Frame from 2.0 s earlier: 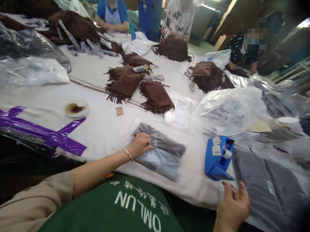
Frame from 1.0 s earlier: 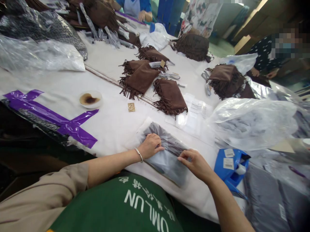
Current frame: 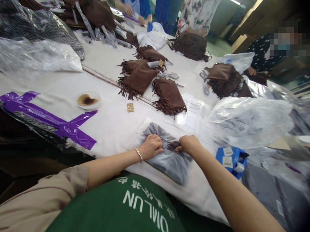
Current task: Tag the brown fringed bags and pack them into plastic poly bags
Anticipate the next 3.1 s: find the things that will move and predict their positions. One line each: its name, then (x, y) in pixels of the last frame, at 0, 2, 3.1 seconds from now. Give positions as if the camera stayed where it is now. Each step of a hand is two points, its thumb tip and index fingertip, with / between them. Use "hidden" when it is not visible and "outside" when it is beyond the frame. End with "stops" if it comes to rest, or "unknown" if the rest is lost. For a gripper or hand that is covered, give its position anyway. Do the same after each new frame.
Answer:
left hand: (164, 151)/(160, 150) (162, 153)/(163, 156) (142, 138)/(138, 137)

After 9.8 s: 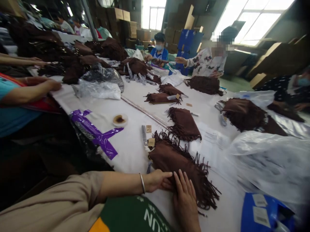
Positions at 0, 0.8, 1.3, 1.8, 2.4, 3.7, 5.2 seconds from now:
brown fringed bag with tag: (178, 166) (180, 172) (182, 172) (182, 174) (182, 171) (179, 186) (174, 187)
left hand: (173, 175)/(173, 182) (144, 157)/(144, 161) (137, 135)/(136, 138) (130, 160)/(131, 156) (161, 174)/(160, 179) (155, 160)/(159, 163) (166, 183)/(173, 169)
right hand: (178, 192)/(176, 176) (155, 174)/(153, 162) (158, 172)/(155, 161) (156, 173)/(156, 163) (159, 173)/(156, 166) (164, 198)/(156, 177) (177, 159)/(176, 153)

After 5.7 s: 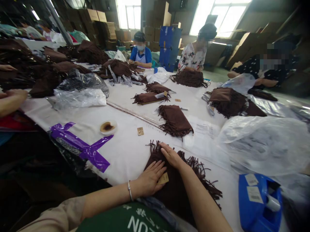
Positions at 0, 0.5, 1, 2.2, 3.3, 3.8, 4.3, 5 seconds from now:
brown fringed bag with tag: (175, 184) (179, 172) (179, 174) (197, 192) (186, 189) stops
left hand: (164, 185)/(169, 167) (161, 179)/(169, 166) stops
right hand: (163, 149)/(159, 144) (158, 149)/(155, 142) (163, 148)/(162, 141) (202, 173)/(199, 165) unknown

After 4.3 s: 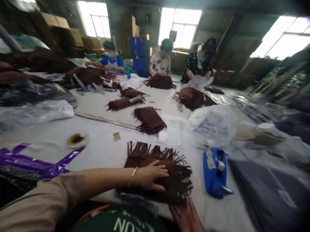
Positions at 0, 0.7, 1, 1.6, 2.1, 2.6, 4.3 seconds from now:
brown fringed bag with tag: (155, 174) (157, 176) (154, 176) (151, 178) (149, 175) (148, 178) (150, 183)
left hand: (163, 186)/(170, 173) (169, 210)/(180, 197) (163, 202)/(173, 201) (124, 150)/(127, 155) (151, 146)/(152, 154) (145, 183)/(156, 171) (105, 132)/(101, 128)
right hand: (191, 200)/(180, 193) (197, 176)/(178, 172) (183, 177)/(174, 174) (201, 178)/(190, 177) (169, 149)/(164, 156) (159, 178)/(154, 167) (183, 170)/(182, 168)

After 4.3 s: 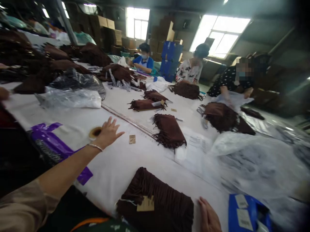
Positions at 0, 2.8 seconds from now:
left hand: (124, 132)/(121, 127) (183, 178)/(182, 178)
right hand: (203, 210)/(199, 202) (226, 229)/(219, 210)

